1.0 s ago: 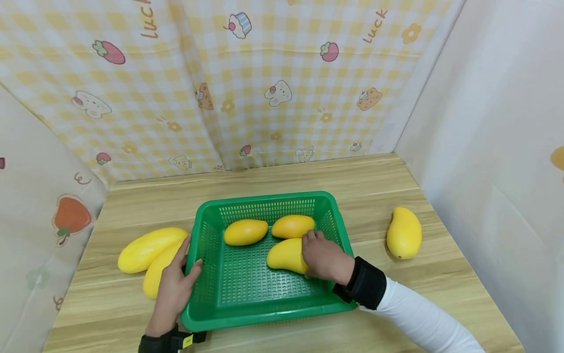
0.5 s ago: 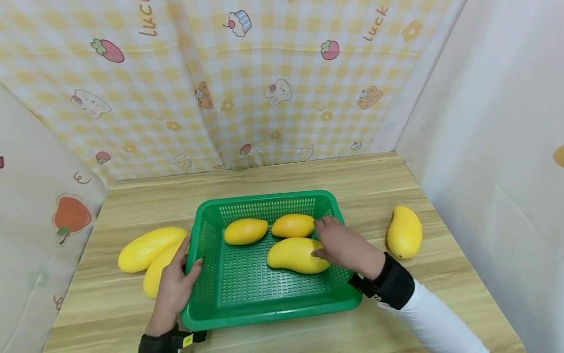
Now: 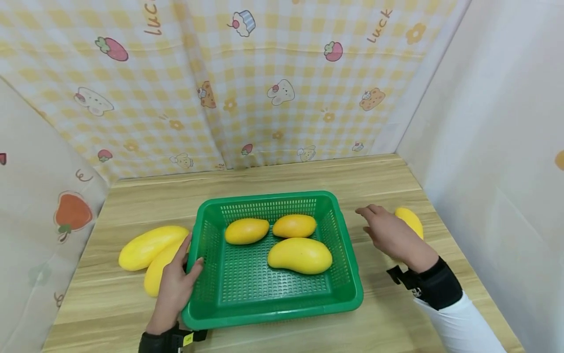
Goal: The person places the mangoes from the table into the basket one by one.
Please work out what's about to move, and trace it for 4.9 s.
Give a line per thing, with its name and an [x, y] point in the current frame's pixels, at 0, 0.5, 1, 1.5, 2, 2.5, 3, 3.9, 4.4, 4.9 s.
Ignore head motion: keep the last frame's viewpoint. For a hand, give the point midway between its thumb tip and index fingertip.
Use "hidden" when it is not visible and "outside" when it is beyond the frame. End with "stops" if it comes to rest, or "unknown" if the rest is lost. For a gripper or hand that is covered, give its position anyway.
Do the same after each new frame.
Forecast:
large plump yellow mango: [408, 227] [408, 227] [405, 234] [403, 237] [399, 236] [397, 234] [394, 220] [357, 205] [323, 213] [297, 220]
right hand: [360, 222] [390, 229] [408, 232] [407, 238] [403, 238] [401, 239] [399, 224] [365, 209] [329, 214] [304, 222]

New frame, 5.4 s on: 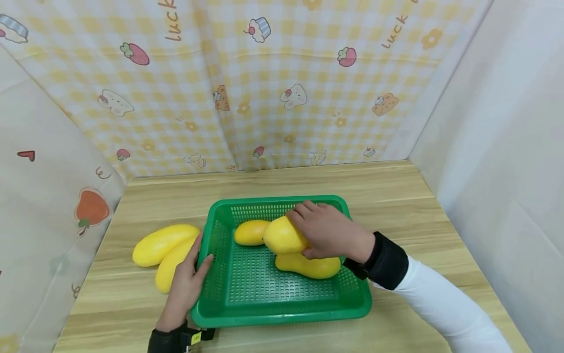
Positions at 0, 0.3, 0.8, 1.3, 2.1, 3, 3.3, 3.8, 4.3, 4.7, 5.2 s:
large plump yellow mango: [289, 235] [273, 249] [261, 258] [249, 260] [247, 257] [249, 261] [249, 261] [254, 260] stops
right hand: [291, 237] [275, 250] [262, 258] [249, 260] [241, 255] [239, 258] [243, 262] [282, 241] [300, 262] [300, 268] [296, 254]

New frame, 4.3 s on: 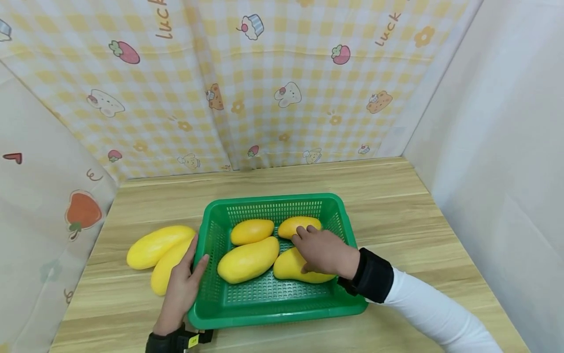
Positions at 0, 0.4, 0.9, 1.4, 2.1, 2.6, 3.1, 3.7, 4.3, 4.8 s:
large oval yellow mango: [169, 266] [169, 266] [169, 266] [169, 266] [169, 266] [179, 264] [180, 264] [164, 259] [195, 253] [245, 264]
left hand: [197, 245] [197, 245] [196, 246] [199, 246] [171, 253] [179, 262] [182, 261] [155, 264] [185, 257] [236, 268]
right hand: [297, 261] [297, 267] [293, 253] [311, 239] [346, 234] stops

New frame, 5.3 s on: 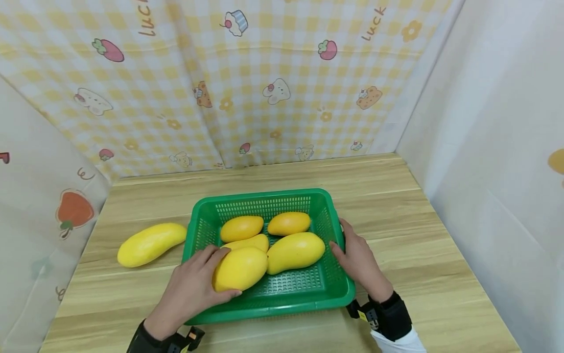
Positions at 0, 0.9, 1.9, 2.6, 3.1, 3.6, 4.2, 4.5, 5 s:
large oval yellow mango: [239, 271] [239, 285] stops
long yellow mango: [151, 244] [151, 244] [151, 244] [151, 244] [151, 244] [155, 239] [150, 246] [150, 243] [145, 231]
left hand: [231, 274] [235, 283] [242, 286] [217, 270] [136, 240] [140, 240] [151, 231] [153, 231] [149, 226]

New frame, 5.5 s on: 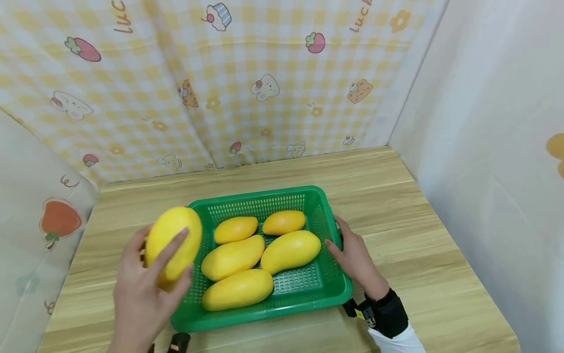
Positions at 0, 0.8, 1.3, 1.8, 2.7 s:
long yellow mango: [173, 247] [271, 267] [297, 271] [302, 273] [302, 277]
left hand: [185, 250] [276, 275] [298, 272] [307, 271] [313, 278]

